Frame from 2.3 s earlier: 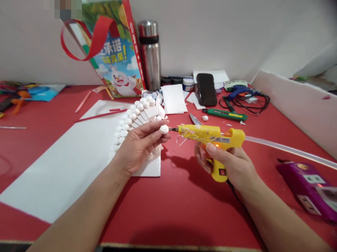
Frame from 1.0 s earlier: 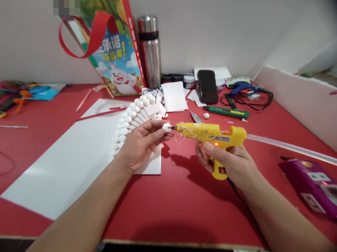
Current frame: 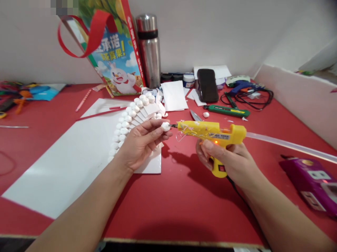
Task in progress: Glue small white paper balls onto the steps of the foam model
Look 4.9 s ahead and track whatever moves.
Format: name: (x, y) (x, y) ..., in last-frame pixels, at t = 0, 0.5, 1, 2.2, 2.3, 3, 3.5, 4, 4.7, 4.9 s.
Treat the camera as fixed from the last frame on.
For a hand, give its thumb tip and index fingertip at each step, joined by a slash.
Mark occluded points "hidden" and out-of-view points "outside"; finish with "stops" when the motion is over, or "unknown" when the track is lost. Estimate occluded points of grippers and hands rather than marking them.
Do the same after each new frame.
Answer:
yellow hot glue gun: (217, 136) (223, 131) (228, 126) (233, 121) (234, 120) (234, 120) (234, 122) (234, 122) (231, 122) (232, 122)
small white paper ball: (165, 127) (165, 128) (165, 133) (167, 134) (168, 135) (166, 137) hidden hidden hidden hidden
left hand: (167, 129)/(166, 122) (169, 130)/(167, 122) (166, 136)/(171, 127) (168, 133)/(167, 130) (167, 135)/(169, 130) (169, 143)/(167, 134) (156, 158)/(158, 155) (158, 155)/(156, 159) (160, 156)/(158, 156) (158, 155)/(159, 154)
right hand: (202, 140)/(207, 157) (211, 134)/(206, 148) (217, 126)/(209, 140) (224, 120)/(215, 133) (225, 120)/(215, 133) (224, 119)/(214, 132) (222, 121)/(215, 133) (223, 121)/(216, 133) (220, 121)/(213, 133) (220, 122)/(213, 133)

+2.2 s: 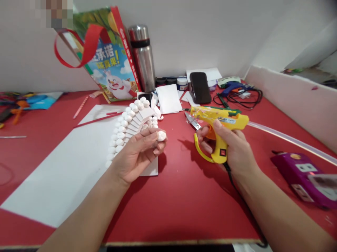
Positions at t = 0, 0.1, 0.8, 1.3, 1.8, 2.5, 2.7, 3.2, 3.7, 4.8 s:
left hand: (162, 135)/(162, 132) (161, 137)/(163, 132) (163, 144)/(161, 136) (152, 160)/(154, 157) (155, 157)/(153, 161) (156, 157)/(155, 158) (154, 157)/(155, 156) (150, 162)/(151, 157) (151, 159)/(154, 158) (140, 174)/(127, 151)

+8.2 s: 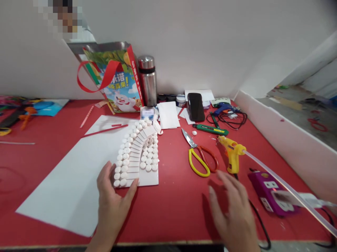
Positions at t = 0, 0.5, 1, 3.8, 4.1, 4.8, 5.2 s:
white foam staircase model: (137, 153) (136, 153) (136, 154) (167, 140) (167, 142) (165, 150) (167, 149)
right hand: (210, 188)/(218, 170) (163, 184)/(161, 176) (158, 179)/(155, 174) unknown

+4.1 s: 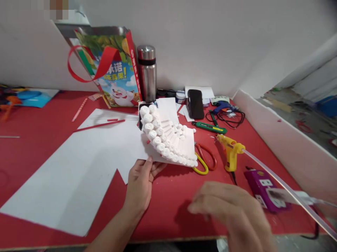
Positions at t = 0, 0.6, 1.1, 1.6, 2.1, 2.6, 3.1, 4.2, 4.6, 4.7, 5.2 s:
white foam staircase model: (168, 139) (166, 148) (168, 146) (164, 150) (145, 149) (124, 151) (125, 148) (125, 148) (125, 148) (125, 148) (132, 153)
left hand: (155, 158)/(152, 164) (150, 158)/(153, 161) (153, 161)/(155, 175) (146, 155)/(146, 165) (123, 143)/(123, 148) (114, 130)/(115, 135) (96, 130)/(97, 127) (127, 194)/(126, 191) (93, 171)/(90, 163) (92, 162)/(91, 158) (104, 164)/(108, 161)
right hand: (220, 203)/(201, 207) (222, 158)/(215, 169) (219, 155)/(213, 165) (218, 156)/(210, 166) (213, 157)/(206, 167) (207, 157)/(200, 170) (195, 160)/(188, 173) (163, 159)/(159, 148) (157, 164)/(156, 161) (155, 169)/(154, 165) (157, 173)/(154, 167)

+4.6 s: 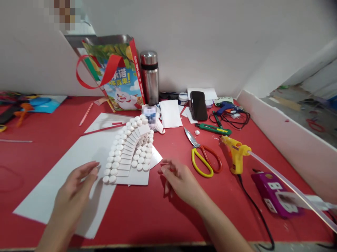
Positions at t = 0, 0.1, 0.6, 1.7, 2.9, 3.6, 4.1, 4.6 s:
white foam staircase model: (130, 152) (130, 152) (136, 156) (180, 147) (174, 130) (170, 128) (175, 136) (175, 135)
left hand: (99, 174)/(96, 167) (98, 165)/(97, 161) (109, 167)/(113, 164) (148, 155)/(149, 155) (160, 143)/(155, 149) (149, 132)/(149, 140) (149, 133)/(150, 140) (150, 129)/(144, 141)
right hand: (161, 168)/(159, 164) (159, 172)/(158, 168) (161, 176)/(158, 171) unknown

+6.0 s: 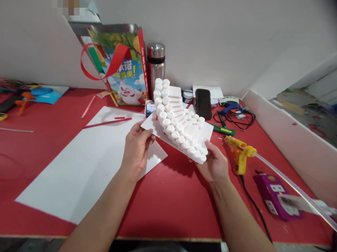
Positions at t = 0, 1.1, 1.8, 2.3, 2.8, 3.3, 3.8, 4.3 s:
left hand: (156, 130)/(150, 122) (174, 142)/(154, 120) (165, 135)/(156, 121) (164, 133)/(153, 126) (170, 139)/(157, 125) (178, 146)/(161, 125) (173, 141)/(156, 120) (171, 138)/(152, 119)
right hand: (204, 141)/(198, 140) (199, 143)/(193, 140) (205, 142)/(197, 136) (202, 143)/(197, 142) (202, 142)/(195, 140) (202, 142)/(196, 140) (200, 146)/(196, 145) (200, 146)/(197, 146)

